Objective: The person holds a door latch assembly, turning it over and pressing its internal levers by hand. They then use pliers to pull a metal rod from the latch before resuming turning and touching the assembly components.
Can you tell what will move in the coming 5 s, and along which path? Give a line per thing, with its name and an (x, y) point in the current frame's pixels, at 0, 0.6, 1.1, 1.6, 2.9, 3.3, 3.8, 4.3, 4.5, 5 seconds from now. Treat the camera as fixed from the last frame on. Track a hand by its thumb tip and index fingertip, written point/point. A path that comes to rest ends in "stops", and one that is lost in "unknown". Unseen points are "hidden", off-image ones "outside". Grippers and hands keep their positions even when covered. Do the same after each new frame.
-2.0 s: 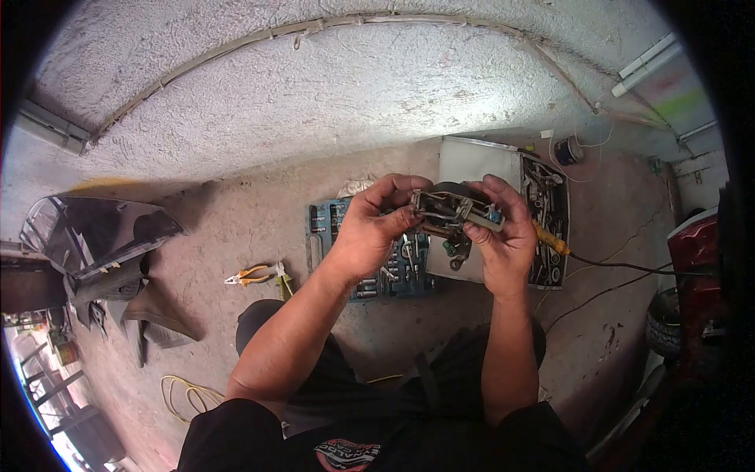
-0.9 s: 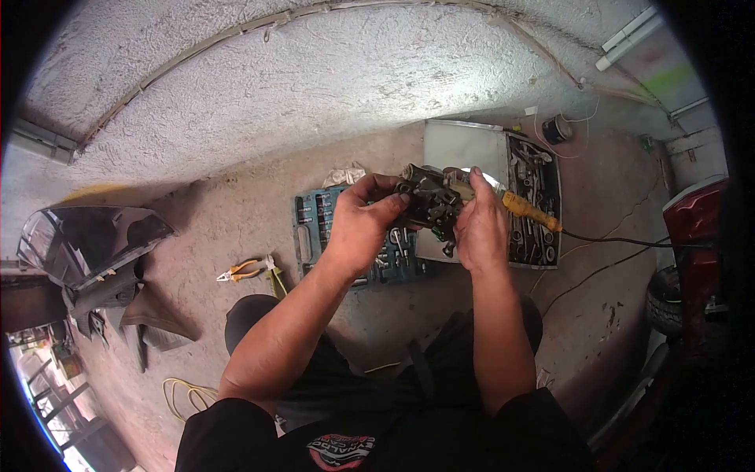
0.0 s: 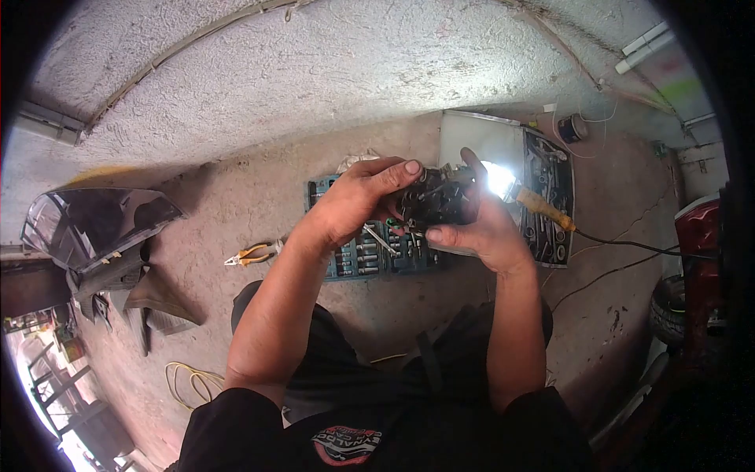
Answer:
metal door latch assembly: (434, 198) (435, 211) (440, 182) (433, 178) (438, 171) (443, 170) (441, 168) (445, 173) (450, 173) (456, 176)
left hand: (416, 159)/(423, 181) (427, 172)/(424, 190) (408, 155)/(408, 167) (405, 188)/(412, 159) (426, 182)/(406, 138) (434, 179)/(425, 142) (440, 196)/(421, 143) (439, 231)/(407, 137) (437, 228)/(425, 134) (447, 239)/(427, 137)
right hand: (432, 233)/(457, 160) (429, 249)/(461, 169) (437, 213)/(431, 173) (438, 215)/(422, 175) (479, 162)/(434, 149) (454, 174)/(437, 157) (449, 176)/(445, 163) (458, 174)/(444, 165) (462, 174)/(450, 161) (468, 172)/(462, 159)

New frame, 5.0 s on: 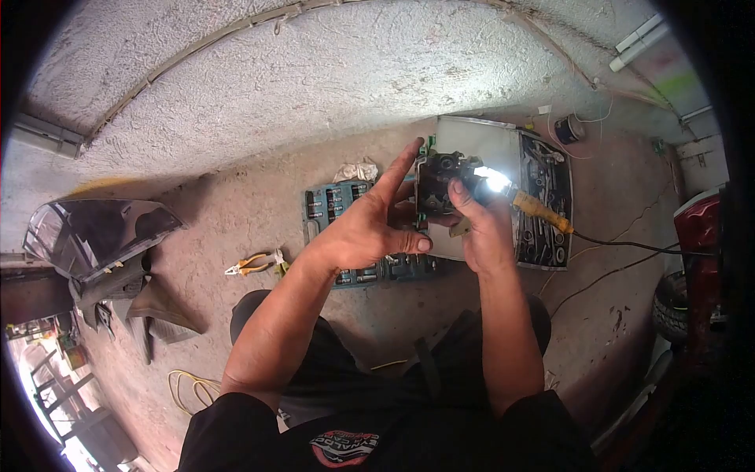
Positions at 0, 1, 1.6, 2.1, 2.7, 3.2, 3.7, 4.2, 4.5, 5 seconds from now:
metal door latch assembly: (446, 184) (447, 173) (436, 173) (428, 189) (429, 189) (430, 190) (416, 173) (381, 177) (358, 211) (369, 242)
left hand: (436, 248)/(416, 146) (426, 228)/(429, 177) (436, 231)/(407, 166) (440, 228)/(410, 177) (437, 227)/(410, 174) (434, 225)/(412, 177) (419, 200)/(412, 172) (373, 197)/(381, 171) (346, 236)/(356, 196) (358, 264)/(407, 237)
right hand: (458, 180)/(452, 166) (471, 172)/(456, 162) (474, 170)/(438, 160) (478, 167)/(439, 167) (486, 164)/(439, 160) (474, 170)/(448, 160) (477, 162)/(451, 154) (446, 161)/(429, 149) (483, 201)/(486, 167) unknown

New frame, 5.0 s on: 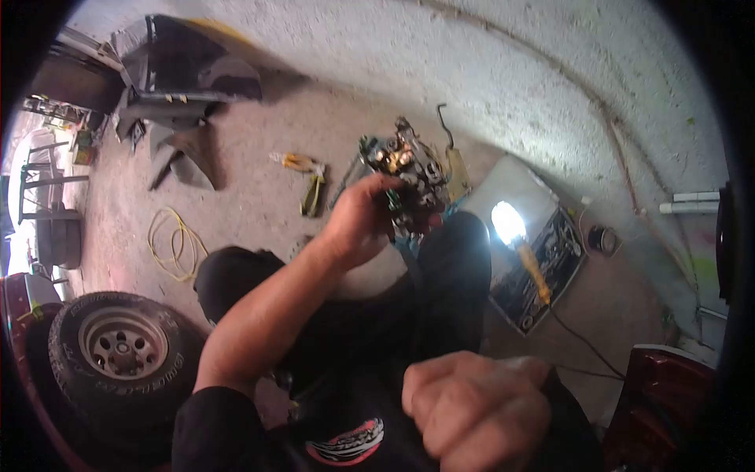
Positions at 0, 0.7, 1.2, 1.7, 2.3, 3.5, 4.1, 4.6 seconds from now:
metal door latch assembly: (409, 171) (448, 236) (444, 233) (445, 236) (454, 250) (467, 248) stops
left hand: (396, 176)/(431, 186) (429, 241)/(444, 226) (433, 247)/(441, 220) (434, 252)/(444, 223) (435, 275)/(455, 227) (441, 266)/(426, 268) (446, 252)/(433, 266) (444, 259)/(423, 278)
right hand: outside (465, 191)/(424, 223) (472, 211)/(432, 218) (470, 213)/(433, 220) (478, 277)/(446, 216) (502, 242)/(466, 216) (509, 239)/(472, 211) (490, 248)/(465, 218)

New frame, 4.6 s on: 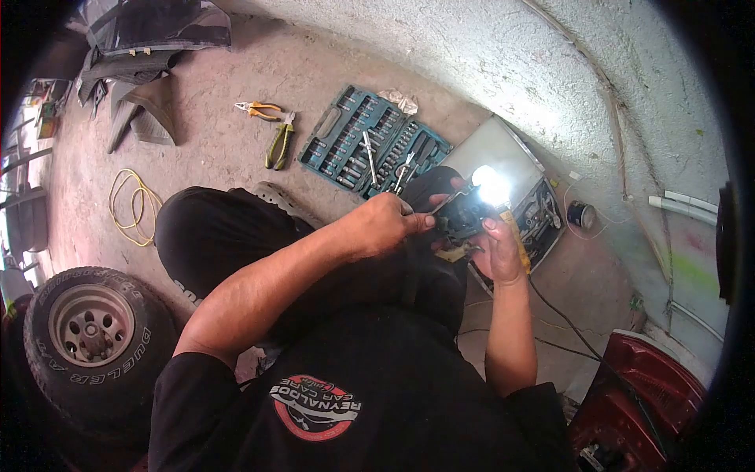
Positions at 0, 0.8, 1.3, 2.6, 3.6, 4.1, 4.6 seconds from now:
left hand: (433, 223)/(406, 243) (432, 236)/(421, 243) (436, 238)/(418, 245) (433, 240)/(417, 257) (433, 249)/(414, 269) (436, 236)/(418, 255) (433, 234)/(419, 259)
right hand: (489, 217)/(457, 179) (500, 231)/(464, 191) (498, 234)/(461, 193) (494, 216)/(460, 192) (490, 206)/(447, 196) (503, 201)/(460, 189) (493, 202)/(455, 193)

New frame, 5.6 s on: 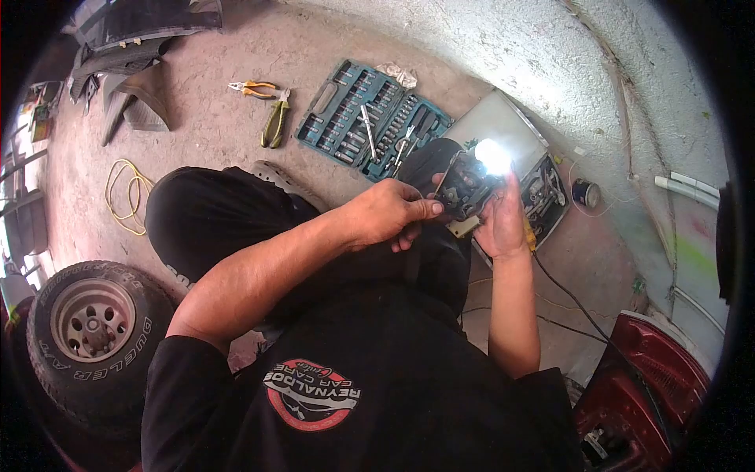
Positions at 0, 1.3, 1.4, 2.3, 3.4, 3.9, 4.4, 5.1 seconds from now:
metal door latch assembly: (465, 190) (464, 194) (463, 193) (473, 195) (452, 184) (435, 153) (433, 154) (438, 160)
left hand: (441, 206)/(430, 225) (439, 200)/(415, 231) (440, 199)/(416, 231) (439, 170)/(421, 212) (444, 223)/(450, 134) (434, 190)/(421, 112) (431, 187)/(415, 109) (435, 188)/(426, 113)
right hand: (509, 162)/(459, 156) (507, 167)/(466, 158) (505, 170)/(466, 159) (528, 168)/(473, 156) (494, 152)/(459, 154) (461, 193)/(464, 177) (459, 190)/(456, 180) (457, 175)/(457, 160)

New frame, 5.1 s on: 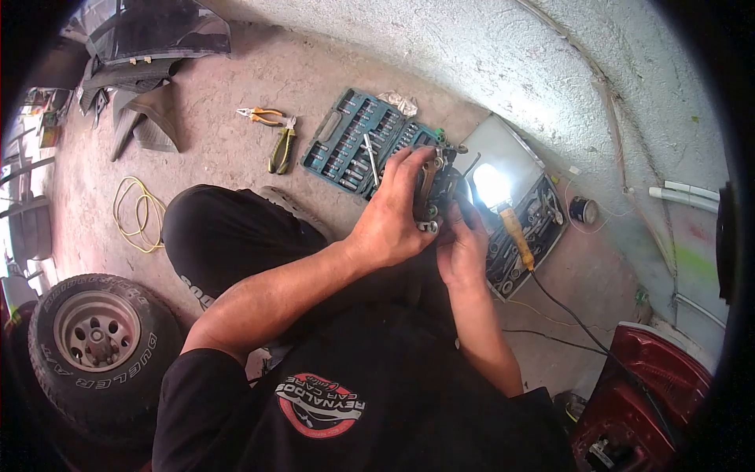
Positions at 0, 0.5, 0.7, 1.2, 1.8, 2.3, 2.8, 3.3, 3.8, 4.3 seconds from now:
metal door latch assembly: (436, 189) (453, 196) (447, 206) (473, 236) (475, 276) (452, 285) (474, 245) (454, 164) (411, 137) (400, 135)
green-handled pliers: (283, 146) (283, 146) (283, 146) (283, 146) (283, 146) (283, 146) (283, 146) (283, 146) (277, 141) (326, 128)
left hand: (434, 215)/(424, 147) (441, 235)/(453, 164) (447, 245)/(431, 143) (448, 288)/(474, 227) (450, 250)/(479, 238) (428, 259)/(451, 251) (455, 219)/(461, 211) (282, 106)/(265, 101) (274, 156)/(265, 139) (305, 133)/(312, 120)
right hand: (454, 203)/(455, 188) (454, 212)/(469, 190) (469, 208)/(486, 191) (487, 212)/(482, 188) (477, 256)/(470, 229) (478, 270)/(457, 259) (504, 271)/(489, 228) (492, 159)/(461, 137) (440, 119)/(402, 116) (426, 108)/(388, 108)

